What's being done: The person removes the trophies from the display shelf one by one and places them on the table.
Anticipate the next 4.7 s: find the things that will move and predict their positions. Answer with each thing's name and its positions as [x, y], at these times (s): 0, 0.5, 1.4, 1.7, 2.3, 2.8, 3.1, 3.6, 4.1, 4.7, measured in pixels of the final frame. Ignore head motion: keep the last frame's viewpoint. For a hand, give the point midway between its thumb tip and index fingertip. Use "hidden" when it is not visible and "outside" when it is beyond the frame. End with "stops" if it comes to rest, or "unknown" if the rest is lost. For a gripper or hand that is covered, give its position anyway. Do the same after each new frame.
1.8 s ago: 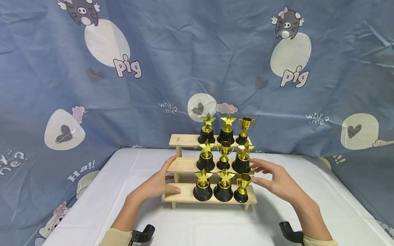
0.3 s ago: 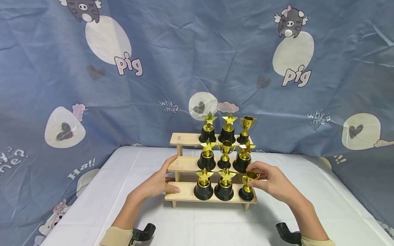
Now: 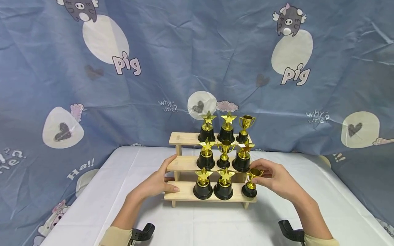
small gold cup trophy: [251, 183] [259, 178] [267, 163] [265, 160] [259, 154] [255, 156] [253, 155] [250, 153] stops
right hand: [246, 174] [253, 170] [262, 155] [261, 152] [255, 149] [252, 150] [254, 151] [255, 152] [256, 149] [266, 140]

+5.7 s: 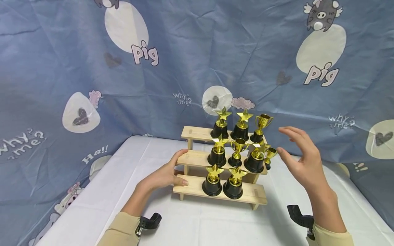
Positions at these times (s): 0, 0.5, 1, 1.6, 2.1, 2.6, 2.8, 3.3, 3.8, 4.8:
gold star trophy: [234, 183] [234, 183] [234, 183] [235, 184] [245, 183] [261, 178] [266, 178] [277, 174] [286, 164] [288, 161]
right hand: [274, 141] [248, 155] [230, 170] [232, 175] [243, 171] [260, 166] [266, 166] [276, 161] [288, 154] [292, 151]

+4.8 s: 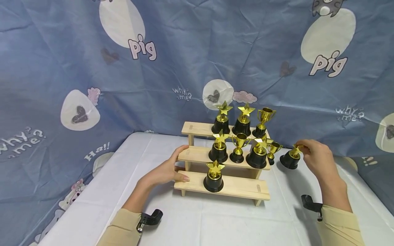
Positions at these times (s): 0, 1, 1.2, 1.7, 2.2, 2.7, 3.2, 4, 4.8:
right hand: [296, 146] [287, 151] [289, 149] [294, 140] [296, 131] [289, 129] [265, 137] [218, 163] [211, 170]

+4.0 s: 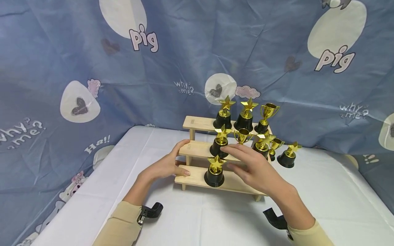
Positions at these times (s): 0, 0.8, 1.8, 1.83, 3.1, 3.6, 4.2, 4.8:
gold star trophy: [215, 172] [214, 174] [227, 173] [228, 172] [286, 163] [299, 157] [310, 152] [315, 154]
right hand: [219, 159] [212, 166] [225, 164] [227, 163] [286, 149] [303, 145] [316, 142] [321, 145]

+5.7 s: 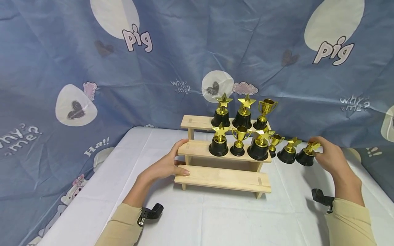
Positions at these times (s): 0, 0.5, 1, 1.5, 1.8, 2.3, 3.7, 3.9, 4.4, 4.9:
gold star trophy: [259, 144] [259, 144] [259, 144] [259, 144] [259, 144] [259, 144] [259, 145] [260, 144] [265, 143] [268, 143]
right hand: [310, 147] [309, 144] [306, 137] [298, 129] [289, 128] [272, 129] [262, 131] [263, 130] [267, 130] [269, 130]

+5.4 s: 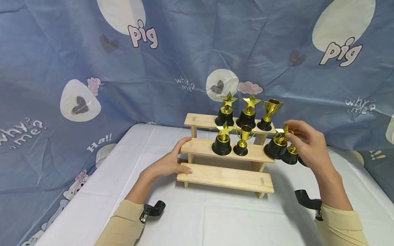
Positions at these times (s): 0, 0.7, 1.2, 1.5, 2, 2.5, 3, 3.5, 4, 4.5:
gold star trophy: [278, 143] [285, 142] [285, 145] [281, 147] [277, 151] [274, 156] stops
right hand: [281, 128] [287, 127] [285, 130] [282, 134] [276, 140] [273, 145] [272, 147] [273, 147] [275, 144] [282, 137]

